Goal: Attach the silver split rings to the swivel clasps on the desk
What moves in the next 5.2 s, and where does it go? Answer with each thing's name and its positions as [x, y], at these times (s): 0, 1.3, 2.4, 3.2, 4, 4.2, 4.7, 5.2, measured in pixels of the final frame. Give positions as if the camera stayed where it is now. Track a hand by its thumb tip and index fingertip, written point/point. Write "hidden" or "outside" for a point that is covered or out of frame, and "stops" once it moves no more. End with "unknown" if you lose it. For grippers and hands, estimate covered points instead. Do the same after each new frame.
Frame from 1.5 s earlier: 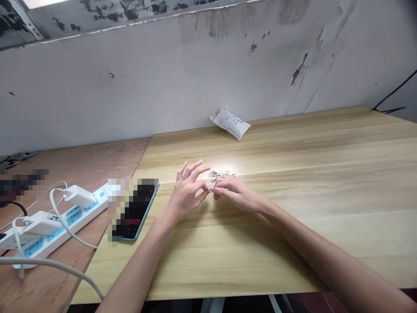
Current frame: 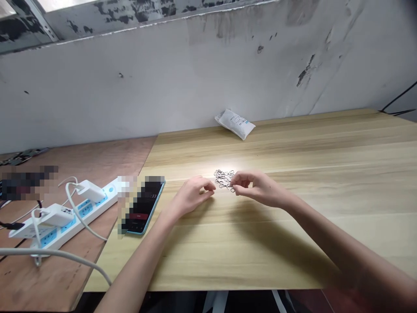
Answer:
silver swivel clasp: [233, 188] hidden [248, 176] stops
silver swivel clasp: hidden [234, 188] [223, 190] [220, 194] [219, 189] [221, 189] [218, 185] [222, 188]
left hand: [212, 192]/[215, 193] [213, 190]/[216, 192] [214, 192]/[215, 194] [213, 190]/[213, 193] [216, 189]/[217, 191] [219, 190]/[220, 192] [218, 189]/[218, 184] [216, 188]/[218, 191]
right hand: [235, 189]/[234, 193] [238, 189]/[236, 189] [226, 187]/[228, 191] [227, 193]/[226, 199] [221, 192]/[218, 188] [221, 191]/[217, 190] [220, 189]/[215, 191] [224, 185]/[225, 198]

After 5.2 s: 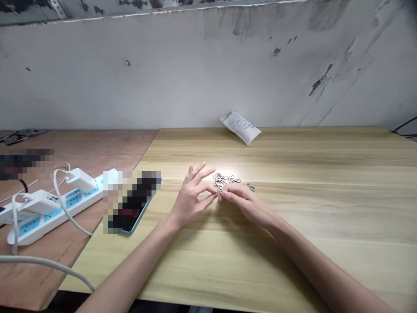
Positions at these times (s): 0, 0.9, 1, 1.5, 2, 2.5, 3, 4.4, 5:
left hand: [214, 192]/[215, 196] [215, 199]/[221, 201] [216, 200]/[221, 202] [216, 200]/[218, 203] [213, 199]/[216, 201] [210, 194]/[213, 197] [211, 192]/[213, 196] [214, 195]/[217, 197] [214, 195]/[217, 197]
right hand: [223, 191]/[222, 204] [223, 194]/[223, 200] [223, 194]/[223, 200] [221, 195]/[224, 202] [220, 196]/[221, 201] [214, 205]/[217, 200] [221, 196]/[222, 199] [220, 194]/[218, 198] [219, 196]/[215, 197]

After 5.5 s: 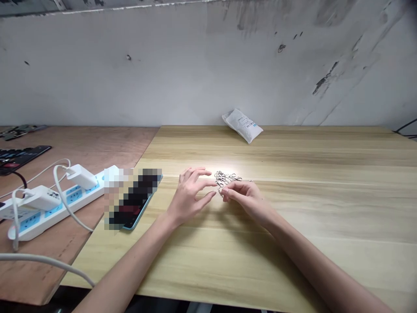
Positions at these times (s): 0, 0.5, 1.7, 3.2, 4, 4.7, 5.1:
silver swivel clasp: [221, 192] [221, 197] [221, 201] [220, 194] [215, 193] [224, 204] [224, 204]
silver split ring: hidden hidden [219, 195] [217, 192] [214, 192] [204, 191] [205, 196]
left hand: [214, 191]/[217, 187] [216, 194]/[220, 197] [216, 196]/[220, 198] [212, 190]/[215, 192] [208, 191]/[212, 194] [199, 189]/[201, 192] [202, 188]/[205, 187]
right hand: [222, 191]/[224, 199] [222, 191]/[223, 202] [221, 195]/[221, 205] [224, 196]/[227, 203] [221, 199]/[214, 203] [224, 187]/[221, 184] [222, 185]/[221, 190]

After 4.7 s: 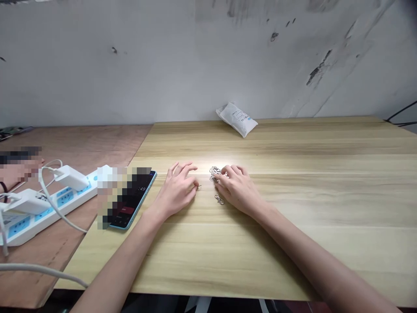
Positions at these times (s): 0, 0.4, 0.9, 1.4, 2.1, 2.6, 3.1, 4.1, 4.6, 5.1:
silver swivel clasp: hidden [210, 182] [209, 184] [210, 185] [211, 181] [210, 180] [201, 181] [204, 184] [207, 185] [203, 193]
left hand: [194, 185]/[197, 188] [197, 184]/[200, 183] [208, 187]/[207, 187] [208, 189]/[209, 188] [205, 183]/[206, 182] [205, 184]/[210, 183] [197, 178]/[200, 179] [203, 183]/[205, 184] [203, 182]/[206, 184] [205, 189]/[207, 192]
right hand: [219, 182]/[216, 179] [218, 180]/[217, 185] [212, 183]/[212, 187] [215, 182]/[214, 188] [217, 177]/[213, 182] [216, 178]/[212, 183] [214, 183]/[212, 187] [211, 199]/[212, 203] [206, 189]/[209, 198] [212, 193]/[205, 198]

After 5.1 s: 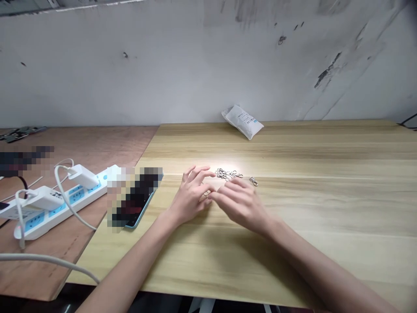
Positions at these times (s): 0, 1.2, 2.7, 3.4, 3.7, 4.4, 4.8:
silver swivel clasp: [209, 195] [221, 204] stops
silver swivel clasp: hidden [220, 179] [212, 182] [215, 181] [211, 190] [212, 201] [212, 201]
silver split ring: hidden hidden hidden [210, 183] [209, 188] [203, 190] [203, 190]
left hand: [211, 191]/[213, 194] [204, 189]/[205, 192] [206, 182]/[208, 185] [208, 184]/[211, 188] [207, 187]/[208, 190] [198, 186]/[201, 189] [199, 186]/[202, 187]
right hand: [219, 195]/[211, 199] [222, 177]/[223, 182] [225, 184]/[215, 185] [223, 181]/[220, 183] [219, 192]/[212, 196] [222, 172]/[219, 171] [218, 168]/[220, 173]

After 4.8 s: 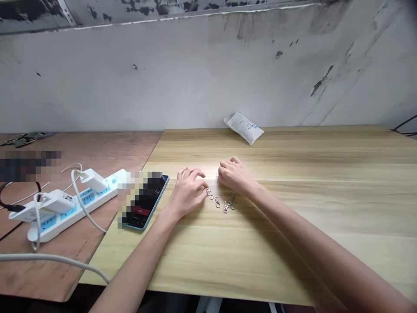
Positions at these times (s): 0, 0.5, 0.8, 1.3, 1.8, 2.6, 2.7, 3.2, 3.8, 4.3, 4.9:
silver swivel clasp: [217, 203] [217, 203] [217, 203] [217, 203] [217, 203] [217, 203] [217, 203] [217, 203] [217, 203] [217, 202] [228, 210]
silver swivel clasp: [219, 175] [216, 186] [216, 186] [217, 194] [219, 193] [217, 194] [217, 194] [219, 193] [231, 207] stops
left hand: [205, 188]/[208, 190] [212, 186]/[213, 187] [216, 187]/[217, 190] [215, 188]/[217, 189] [216, 190]/[219, 192] [213, 191]/[213, 194] [213, 189]/[213, 192] [216, 189]/[217, 192] [206, 187]/[207, 190] [203, 189]/[205, 191] [210, 191]/[211, 193]
right hand: [222, 171]/[224, 176] [220, 184]/[219, 188] [221, 183]/[219, 188] [219, 188]/[218, 185] [221, 190]/[221, 197] [221, 197]/[217, 198] [221, 199]/[215, 200] [220, 194]/[221, 198] [224, 191]/[218, 192] [219, 202]/[216, 202] [227, 173]/[228, 173]

